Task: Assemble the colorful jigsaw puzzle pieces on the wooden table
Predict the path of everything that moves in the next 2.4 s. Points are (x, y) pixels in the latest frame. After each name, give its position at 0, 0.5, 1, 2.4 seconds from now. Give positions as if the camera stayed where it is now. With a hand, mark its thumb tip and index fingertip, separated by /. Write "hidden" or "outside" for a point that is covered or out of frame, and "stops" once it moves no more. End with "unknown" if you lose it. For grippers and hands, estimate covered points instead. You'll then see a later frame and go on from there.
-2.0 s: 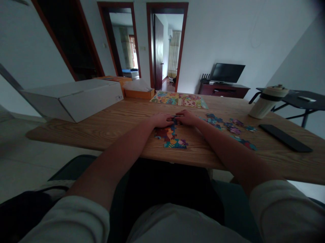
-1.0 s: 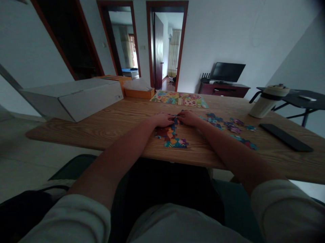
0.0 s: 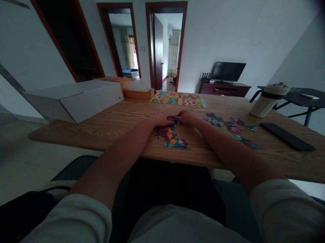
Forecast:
right hand: (174, 117)/(178, 117) (174, 117)/(177, 116) (178, 118)/(180, 118) (181, 116)/(180, 115)

